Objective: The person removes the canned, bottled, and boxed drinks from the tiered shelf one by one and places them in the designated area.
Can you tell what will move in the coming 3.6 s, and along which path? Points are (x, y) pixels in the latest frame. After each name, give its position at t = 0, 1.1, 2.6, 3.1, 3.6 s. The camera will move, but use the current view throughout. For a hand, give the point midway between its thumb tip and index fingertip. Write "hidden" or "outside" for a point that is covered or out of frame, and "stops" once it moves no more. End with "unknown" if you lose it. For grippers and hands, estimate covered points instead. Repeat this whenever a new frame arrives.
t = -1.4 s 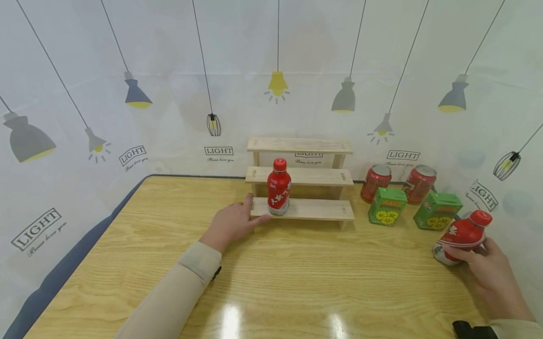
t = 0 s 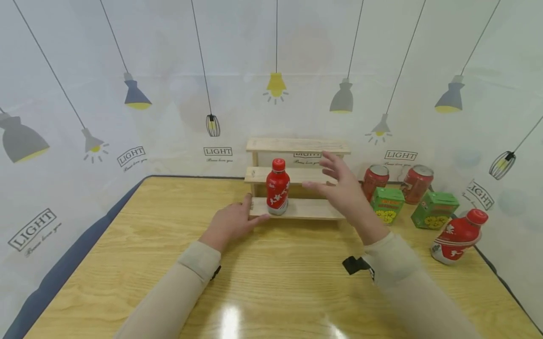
red drink bottle with white base: (277, 188) (277, 188) (332, 197) (384, 210) hidden
right hand: (313, 166) (278, 182) (330, 189) (380, 202) unknown

